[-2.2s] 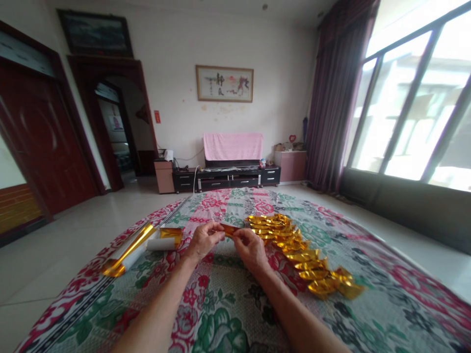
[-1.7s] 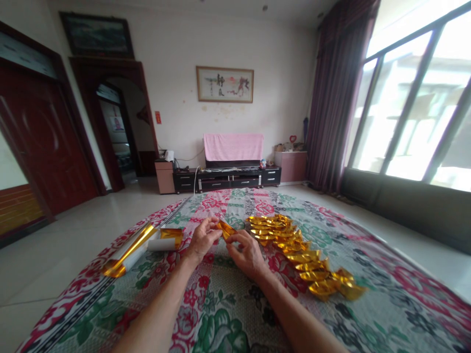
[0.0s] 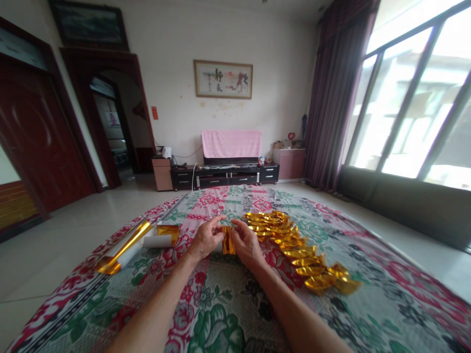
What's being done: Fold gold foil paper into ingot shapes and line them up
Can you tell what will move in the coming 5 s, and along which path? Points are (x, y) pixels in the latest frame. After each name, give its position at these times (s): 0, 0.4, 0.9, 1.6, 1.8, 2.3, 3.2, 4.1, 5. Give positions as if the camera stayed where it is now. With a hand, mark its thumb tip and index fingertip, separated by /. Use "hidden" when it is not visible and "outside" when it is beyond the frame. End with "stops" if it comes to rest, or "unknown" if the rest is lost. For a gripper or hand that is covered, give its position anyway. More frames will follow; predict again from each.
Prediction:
gold foil sheet with white backing: (228, 240) (228, 241) (230, 242) (231, 239) (231, 238) (231, 239) (230, 242) (228, 250) (227, 248)
left hand: (226, 234)/(228, 217) (226, 235)/(229, 217) (228, 236)/(231, 217) (230, 242)/(236, 231) (231, 241)/(236, 230) (229, 244)/(236, 233) (228, 244)/(230, 223) (226, 248)/(229, 243) (225, 251)/(228, 246)
right hand: (232, 230)/(231, 223) (231, 230)/(229, 222) (231, 228)/(228, 231) (234, 224)/(231, 229) (235, 224)/(231, 229) (235, 225)/(231, 230) (235, 227)/(232, 231) (233, 233)/(230, 236) (232, 234)/(231, 239)

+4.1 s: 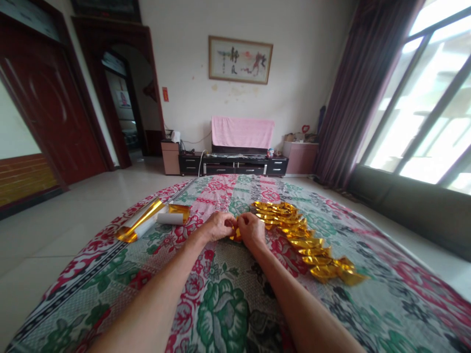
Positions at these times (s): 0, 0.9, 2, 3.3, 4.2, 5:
left hand: (234, 231)/(237, 227) (233, 234)/(236, 230) (233, 235)/(237, 230) (237, 237)/(237, 232) (235, 237)/(233, 217) (234, 235)/(232, 221)

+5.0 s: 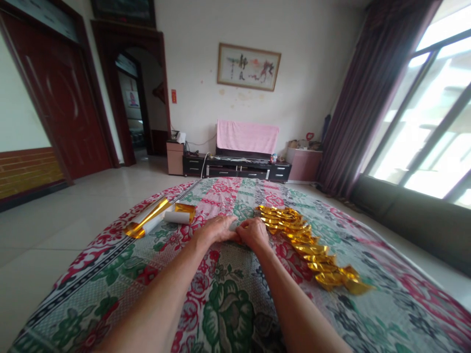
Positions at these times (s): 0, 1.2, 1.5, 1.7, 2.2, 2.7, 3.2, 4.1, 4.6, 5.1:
gold foil sheet with white backing: hidden (238, 235) (239, 233) (240, 234) (238, 236) (239, 237) (236, 234) (240, 230) (239, 221) (240, 220)
left hand: (239, 238)/(237, 223) (239, 239)/(238, 223) (240, 240)/(238, 221) (240, 240)/(238, 220) (237, 240)/(241, 232) (236, 244)/(235, 244) (233, 229)/(229, 237) (242, 223)/(238, 229) (239, 219)/(239, 219) (236, 206)/(241, 214)
right hand: (241, 228)/(240, 229) (244, 222)/(243, 223) (245, 221)/(245, 223) (248, 226)/(243, 223) (245, 228)/(239, 230) (245, 229)/(240, 232) (245, 228)/(240, 232) (250, 218)/(245, 212) (244, 222)/(243, 211) (244, 220)/(245, 212)

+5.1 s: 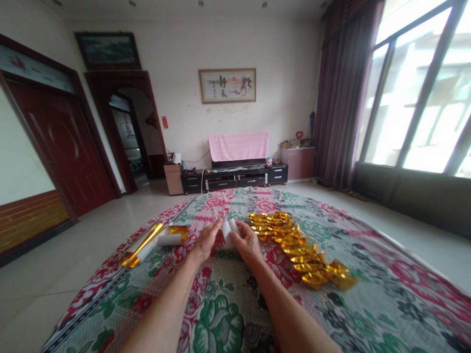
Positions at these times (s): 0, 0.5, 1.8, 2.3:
left hand: (221, 220)/(230, 227) (232, 229)/(230, 227) (226, 228)/(227, 230) (225, 230)/(226, 231)
right hand: (232, 232)/(233, 223) (231, 233)/(229, 234) stops

